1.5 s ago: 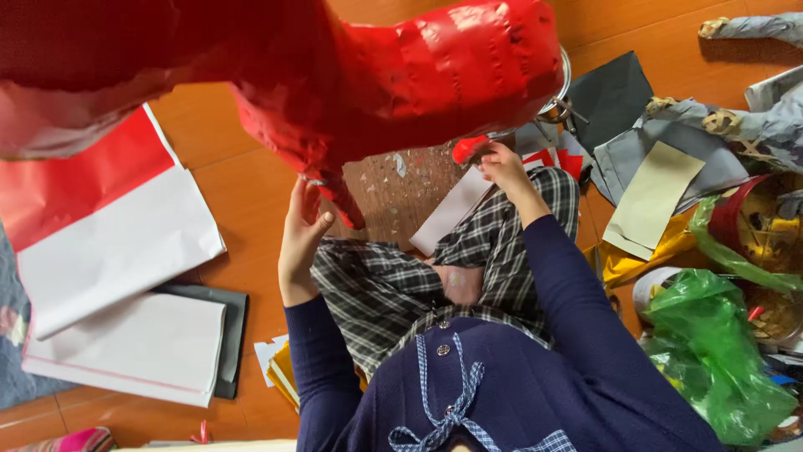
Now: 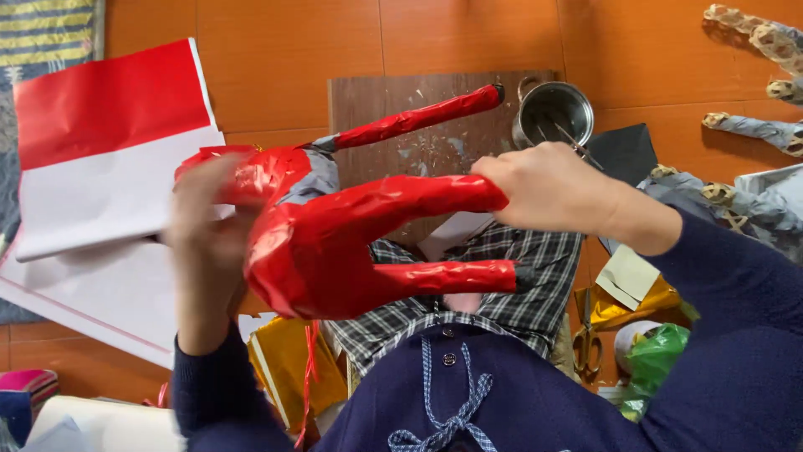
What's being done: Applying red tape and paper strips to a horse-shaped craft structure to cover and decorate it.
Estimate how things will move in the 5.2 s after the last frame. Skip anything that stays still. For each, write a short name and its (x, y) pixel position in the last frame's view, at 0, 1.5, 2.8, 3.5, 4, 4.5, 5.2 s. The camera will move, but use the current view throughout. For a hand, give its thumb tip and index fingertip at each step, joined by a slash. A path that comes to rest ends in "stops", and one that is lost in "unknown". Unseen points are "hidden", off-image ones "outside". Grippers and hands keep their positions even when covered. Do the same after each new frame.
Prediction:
red paper horse figure: (307, 220) (314, 190) (317, 191) (316, 70) (341, 156) (342, 163) (347, 107)
left hand: (248, 196)/(241, 162) (413, 203)/(462, 178) (393, 177)/(432, 99) (373, 126)/(382, 101) (346, 219)/(346, 209) (376, 212)/(373, 202) (385, 213)/(367, 203)
right hand: (497, 195)/(498, 188) (510, 245)/(497, 200) (504, 199)/(535, 100) (440, 231)/(428, 189) (392, 233)/(386, 202) (391, 212)/(389, 209) (530, 228)/(528, 226)

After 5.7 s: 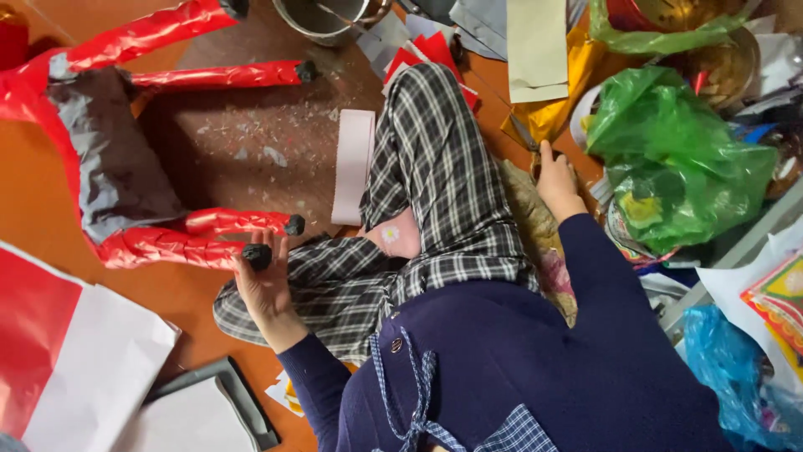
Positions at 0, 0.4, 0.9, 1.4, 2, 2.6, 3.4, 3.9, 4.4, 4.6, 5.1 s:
red paper horse figure: (113, 151) (127, 198) (144, 201) (146, 190) (145, 198) (144, 187) (134, 180) (132, 179) (118, 166) (117, 135) (134, 117)
gold-handled scissors: (533, 148) (473, 142) (263, 318) (260, 316) (306, 288) (366, 278) (441, 267) (441, 267) hidden hidden hidden
left hand: (236, 254)/(246, 249) (228, 274)/(245, 248) (232, 269)/(235, 252) (238, 261)/(239, 246) (196, 297)/(232, 256) (174, 278)/(188, 252) (155, 249)/(172, 229) (149, 250)/(166, 236) (189, 298)/(186, 275) (202, 272)/(180, 267) (204, 277)/(193, 268)
right hand: (545, 182)/(547, 142) (472, 172)/(481, 116) (305, 298)/(287, 257) (299, 293)/(286, 254) (323, 237)/(321, 220) (464, 166)/(463, 154) (254, 281)/(217, 250) (244, 302)/(212, 271) (219, 119)/(166, 54) (254, 98)/(212, 66) (127, 238)/(146, 248)

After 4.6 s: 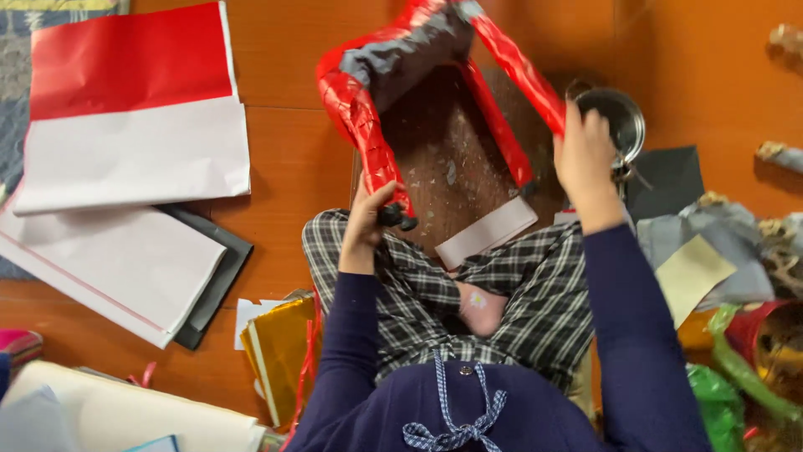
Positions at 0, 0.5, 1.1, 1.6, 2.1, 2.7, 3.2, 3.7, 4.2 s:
red paper horse figure: (408, 56) (431, 61) (425, 60) (423, 69) stops
small black paper sheet: (662, 182) (662, 182) (662, 182) (662, 182) (662, 182) (680, 171) (676, 165) (494, 240) (477, 255)
left hand: (395, 182)/(371, 162) (401, 187)/(382, 172) (390, 181)/(359, 171) (460, 266)/(460, 252) (478, 253)/(479, 246) (483, 248)/(485, 243) (470, 254)/(474, 246) (470, 261)/(464, 236) (449, 261)/(440, 242)
right hand: (557, 138)/(569, 102) (389, 114)/(370, 129) (347, 112)/(370, 112) (520, 205)/(522, 203) (642, 206)/(644, 198) (650, 180)/(661, 182) (661, 175)/(661, 181) (521, 267)/(527, 278) (501, 257)/(510, 238)

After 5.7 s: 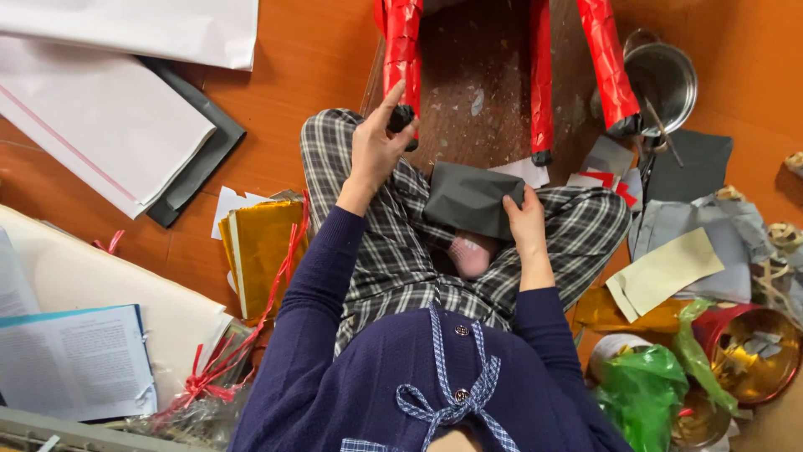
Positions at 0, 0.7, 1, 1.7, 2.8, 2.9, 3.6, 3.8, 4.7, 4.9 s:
small black paper sheet: (473, 201) (472, 201) (473, 200) (469, 201) (575, 249) (533, 233) (473, 207) (483, 201) (470, 194) (460, 186)
left hand: (416, 123)/(399, 83) (421, 111)/(396, 73) (366, 111)/(399, 106) (414, 76)/(412, 86) (429, 118)/(380, 63) (432, 114)/(377, 65) (444, 180)/(441, 178) (448, 180)/(447, 176) (429, 177)/(436, 184) (426, 169)/(436, 177)
right hand: (505, 195)/(508, 182) (505, 197)/(508, 187) (505, 197)/(510, 182) (502, 197)/(507, 182) (623, 228)/(634, 233) (572, 206)/(586, 207) (515, 204)/(515, 194) (529, 208)/(532, 201) (505, 211)/(514, 191) (517, 203)/(530, 183)

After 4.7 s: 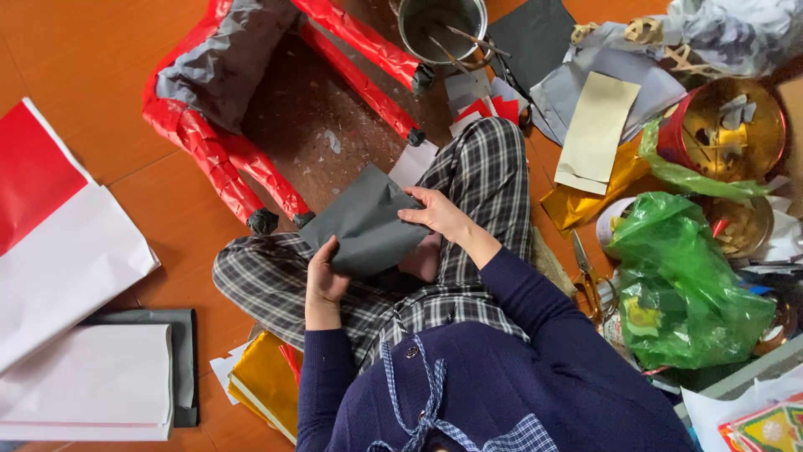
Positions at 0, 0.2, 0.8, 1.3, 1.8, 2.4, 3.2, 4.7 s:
red paper horse figure: (226, 63) (226, 63) (226, 63) (226, 63) (226, 63) (200, 121) (214, 117) (207, 115)
small black paper sheet: (366, 223) (355, 224) (283, 233) (242, 235) (242, 229) (273, 216) (292, 193) (272, 219)
left hand: (333, 234)/(345, 233) (322, 232)/(338, 229) (267, 255)/(286, 240) (268, 231)/(245, 222) (250, 222)/(249, 219) (235, 193)/(233, 184) (274, 187)/(263, 181) (248, 194)/(266, 189)
right hand: (394, 218)/(391, 196) (403, 201)/(401, 178) (296, 267)/(285, 260) (244, 220)/(232, 220) (232, 196)/(229, 170) (234, 197)/(224, 160) (289, 211)/(296, 200) (273, 211)/(252, 208)

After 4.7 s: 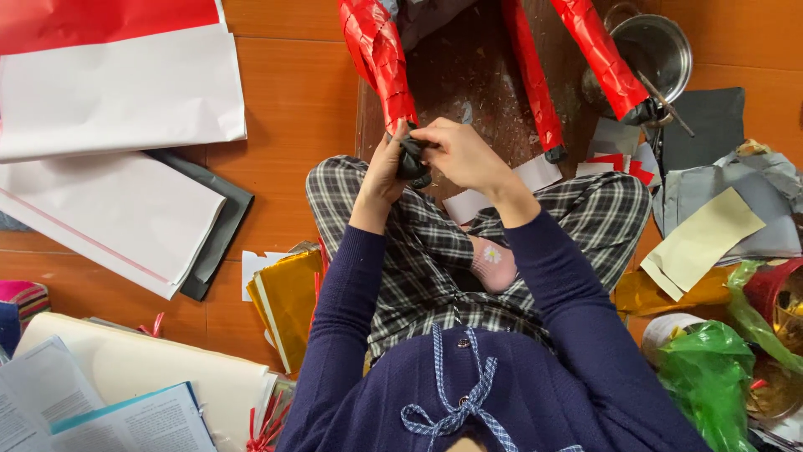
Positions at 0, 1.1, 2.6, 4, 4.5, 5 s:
red paper horse figure: (401, 25) (397, 32) (485, 15) outside outside outside
small black paper sheet: (412, 158) (400, 149) stops
pale pink paper strip: (527, 178) (527, 178) (527, 178) (588, 109) (637, 95) hidden
left hand: (404, 123)/(412, 125) (383, 133)/(373, 121) (392, 122)/(407, 132) (401, 118)/(415, 110) (390, 117)/(409, 112) (398, 118)/(417, 127)
right hand: (425, 152)/(408, 138) (400, 142)/(406, 122) (416, 145)/(411, 122) (606, 97)/(601, 99) (594, 55)/(595, 58) (574, 96)/(573, 68)

